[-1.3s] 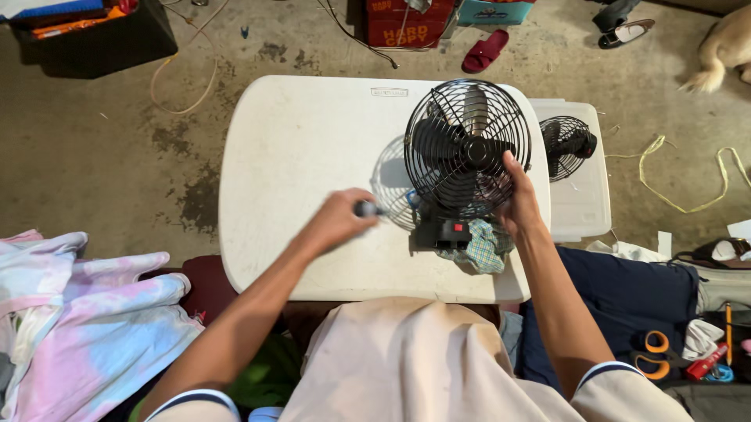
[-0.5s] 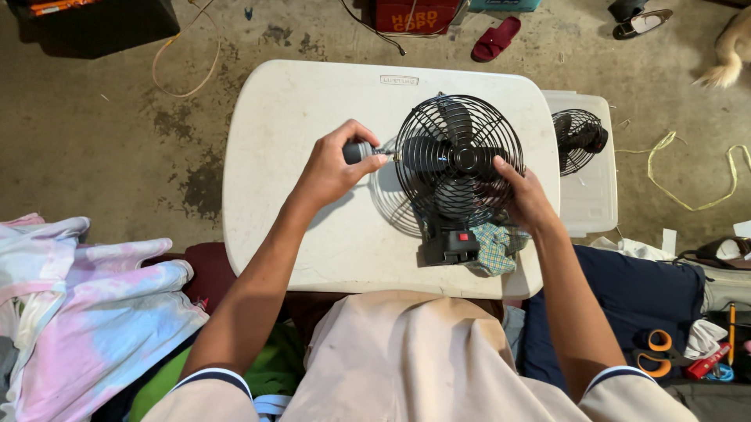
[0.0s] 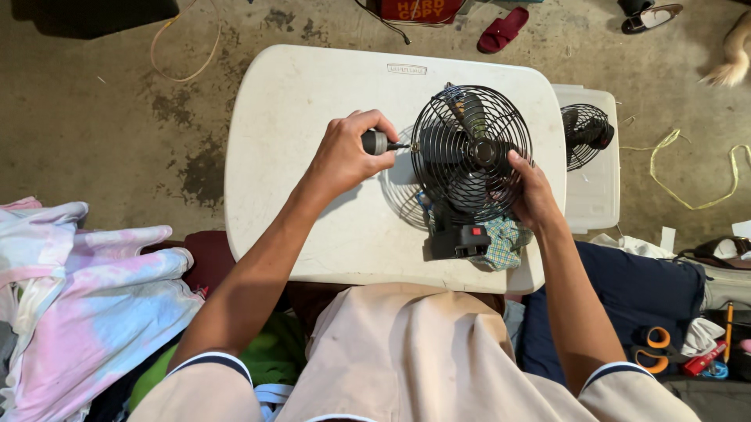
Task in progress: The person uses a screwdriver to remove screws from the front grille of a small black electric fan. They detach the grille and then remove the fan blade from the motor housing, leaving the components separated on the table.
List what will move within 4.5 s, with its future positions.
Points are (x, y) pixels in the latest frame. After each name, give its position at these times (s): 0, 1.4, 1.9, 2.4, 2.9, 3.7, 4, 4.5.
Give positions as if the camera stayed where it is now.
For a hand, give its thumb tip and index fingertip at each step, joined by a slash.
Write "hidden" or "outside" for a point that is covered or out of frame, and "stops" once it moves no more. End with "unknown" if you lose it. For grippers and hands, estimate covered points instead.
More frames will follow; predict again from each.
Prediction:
left hand: (391, 154)/(389, 139) (402, 154)/(397, 136) (391, 155)/(382, 123) (394, 148)/(382, 126) (392, 125)/(365, 129) (388, 138)/(367, 126) (388, 130)/(368, 130) (386, 151)/(382, 119)
right hand: (512, 153)/(496, 154) (510, 155)/(497, 155) (408, 157)/(406, 127) (399, 153)/(401, 131) (389, 154)/(389, 129) (391, 156)/(388, 130) (390, 157)/(387, 133) (518, 126)/(527, 131)

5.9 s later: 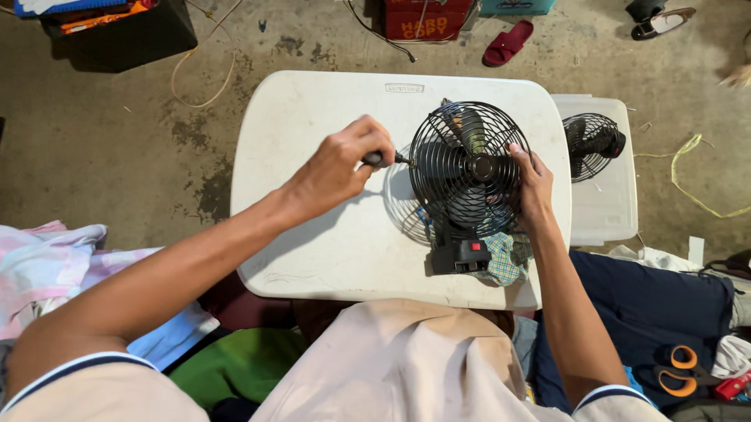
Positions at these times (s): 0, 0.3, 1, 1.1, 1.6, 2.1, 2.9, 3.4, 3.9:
small black electric fan with red switch: (468, 176) (468, 176) (469, 174) (468, 175) (467, 175) (454, 189) (439, 201) (439, 201) (444, 192)
stubby black and grey screwdriver: (381, 158) (382, 158) (382, 155) (384, 155) (375, 153) (335, 167) (347, 182) (334, 183) (322, 173)
left hand: (381, 161)/(389, 157) (388, 150)/(374, 142) (390, 149)/(369, 156) (394, 139)/(358, 164) (393, 166)/(382, 159) (354, 172)/(349, 164) (364, 178)/(368, 175) (351, 185)/(354, 181) (339, 185)/(337, 170)
right hand: (517, 148)/(506, 151) (516, 146)/(506, 152) (520, 147)/(507, 149) (516, 146)/(511, 147) (511, 146)/(521, 129) (445, 169)/(438, 152) (378, 193)/(369, 178) (379, 188)/(375, 176) (419, 149)/(420, 130)

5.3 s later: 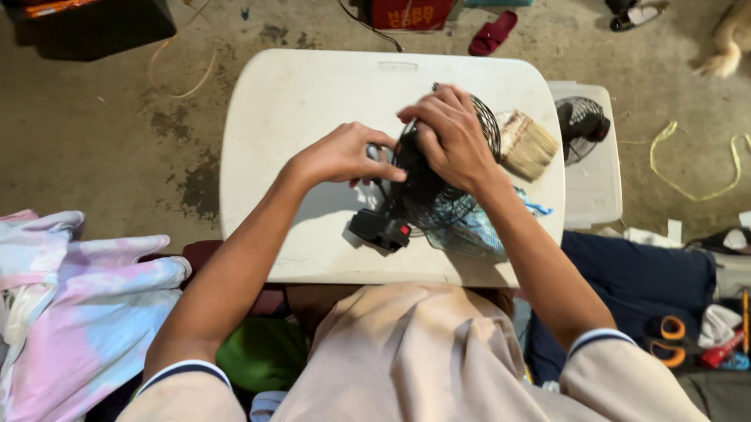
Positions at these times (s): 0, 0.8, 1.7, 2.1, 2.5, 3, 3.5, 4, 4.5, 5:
stubby black and grey screwdriver: (377, 156) (397, 91) (395, 86) (410, 89) (408, 89) (412, 72) (414, 73) (411, 73) stops
left hand: (396, 180)/(393, 158) (400, 116)/(402, 80) (410, 114)/(390, 70) (388, 96)/(420, 98) (441, 89)/(383, 64) (425, 100)/(416, 64) (436, 93)/(404, 65) (432, 91)/(407, 66) (426, 97)/(411, 65) (426, 101)/(414, 66)
right hand: (423, 132)/(406, 117) (416, 149)/(421, 118) (418, 146)/(422, 116) (416, 138)/(424, 115) (410, 132)/(427, 116) (419, 118)/(422, 110) (420, 119)/(417, 105) (426, 118)/(421, 110) (423, 122)/(412, 114) (420, 125)/(410, 113)

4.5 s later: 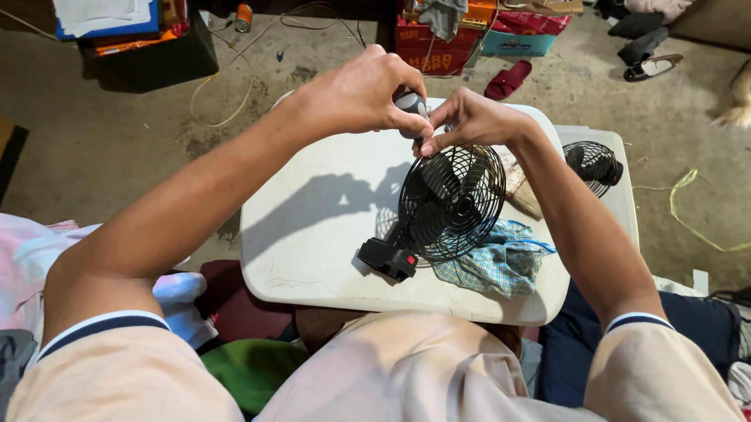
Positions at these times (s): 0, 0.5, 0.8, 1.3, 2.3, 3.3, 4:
stubby black and grey screwdriver: (411, 111) (411, 113) (413, 112) (414, 112) (405, 122) (379, 113) (368, 171)
left hand: (427, 133)/(414, 104) (426, 136)/(417, 105) (428, 137)/(417, 103) (426, 136)/(420, 110) (386, 128)/(419, 130) (382, 98)/(369, 109) (389, 175)/(393, 158)
right hand: (426, 154)/(416, 147) (423, 157)/(415, 146) (423, 163)/(417, 145) (428, 162)/(417, 143) (424, 151)/(413, 147) (439, 140)/(431, 133) (441, 181)/(440, 151)

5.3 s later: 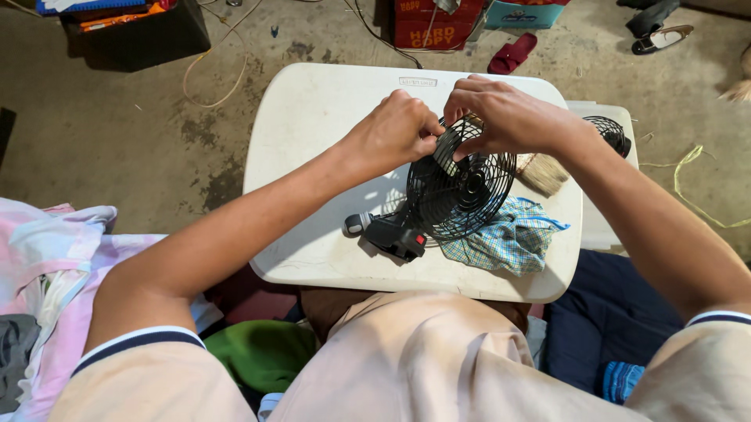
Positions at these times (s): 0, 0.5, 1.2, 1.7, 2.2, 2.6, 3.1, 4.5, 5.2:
stubby black and grey screwdriver: (359, 223) (359, 223) (359, 223) (359, 223) (359, 223) (359, 223) (358, 223) (427, 93) (434, 89)
left hand: (432, 139)/(440, 131) (429, 135)/(436, 129) (369, 216)/(378, 182) (429, 136)/(429, 127) (431, 137)/(431, 126) (431, 140)/(429, 135) (351, 242)/(360, 210) (397, 132)/(419, 98) (447, 68)/(380, 92)
right hand: (456, 160)/(454, 118) (448, 138)/(450, 120) (445, 138)/(449, 124) (443, 133)/(450, 121) (451, 133)/(455, 125) (448, 136)/(450, 128) (448, 134)/(448, 128) stops

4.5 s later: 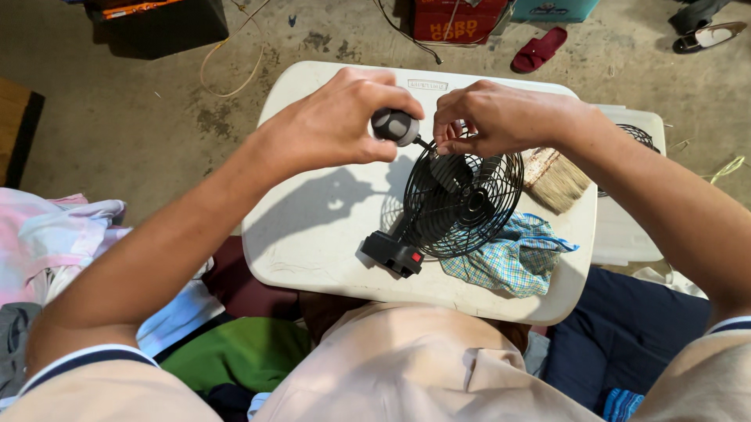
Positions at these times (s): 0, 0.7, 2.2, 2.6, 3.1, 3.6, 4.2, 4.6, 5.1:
stubby black and grey screwdriver: (400, 129) (412, 122) (427, 119) (410, 126) (335, 166) (346, 248) stops
left hand: (390, 149)/(413, 113) (446, 80)/(377, 103) (412, 128)/(442, 85) (423, 131)/(430, 81) (344, 165)/(338, 148) (400, 172)/(399, 168) (430, 168)/(426, 175) (434, 160)/(423, 174) (435, 155)/(422, 171)
right hand: (450, 150)/(443, 149) (449, 147)/(444, 144) (439, 147)/(425, 144) (433, 155)/(437, 137) (458, 150)/(453, 141) (452, 153)/(448, 148) (456, 152)/(453, 147) (461, 153)/(454, 144) (459, 149)/(453, 140)

